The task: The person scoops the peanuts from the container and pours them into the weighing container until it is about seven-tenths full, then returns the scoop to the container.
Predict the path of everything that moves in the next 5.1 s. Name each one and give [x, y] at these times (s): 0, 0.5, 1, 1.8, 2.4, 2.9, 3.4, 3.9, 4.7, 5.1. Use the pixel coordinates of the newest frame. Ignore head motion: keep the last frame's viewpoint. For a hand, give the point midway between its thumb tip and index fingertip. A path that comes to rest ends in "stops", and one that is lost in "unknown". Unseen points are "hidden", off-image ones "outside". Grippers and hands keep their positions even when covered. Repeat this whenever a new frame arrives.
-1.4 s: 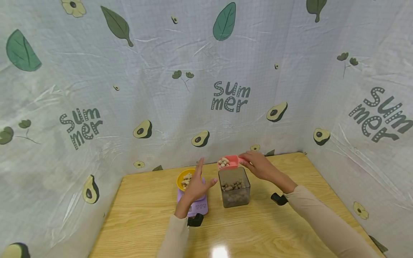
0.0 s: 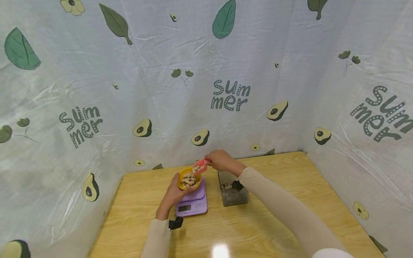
pink plastic scoop: [201, 167] [199, 165] [205, 160] [232, 165] [238, 177] [237, 180] [239, 183] [239, 184] [233, 181] [233, 182]
left hand: [183, 180] [183, 180] [182, 174] [203, 168] [216, 175] [222, 179] stops
right hand: [203, 165] [201, 161] [211, 157] [238, 165] [244, 175] [240, 175] [240, 179] [241, 179] [235, 178] [235, 178]

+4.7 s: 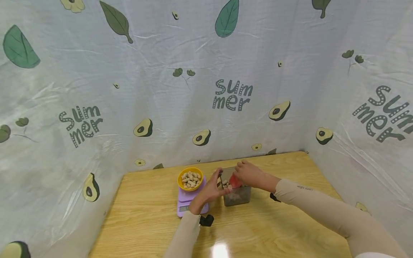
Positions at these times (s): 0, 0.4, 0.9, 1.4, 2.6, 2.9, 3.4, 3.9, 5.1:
pink plastic scoop: [235, 181] [234, 182] [234, 183] [234, 177] [241, 170] [236, 164] [223, 161] [209, 165] [199, 171]
scoopful of peanuts: hidden hidden hidden [227, 177] [235, 170] [230, 165] [216, 162] [204, 166] hidden
left hand: [224, 178] [224, 177] [225, 178] [225, 177] [222, 176] [215, 171] [192, 167] [182, 174] [184, 181]
right hand: [236, 178] [236, 178] [235, 181] [234, 176] [246, 169] [241, 164] [228, 161] [214, 162] [201, 167]

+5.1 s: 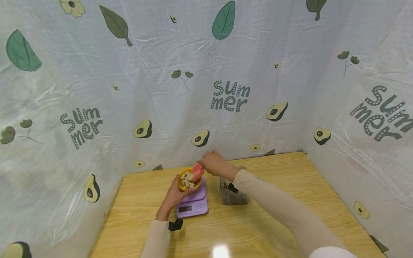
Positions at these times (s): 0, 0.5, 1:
pink plastic scoop: [197, 171] [206, 164] [225, 164]
right hand: [200, 167] [211, 163] [231, 163]

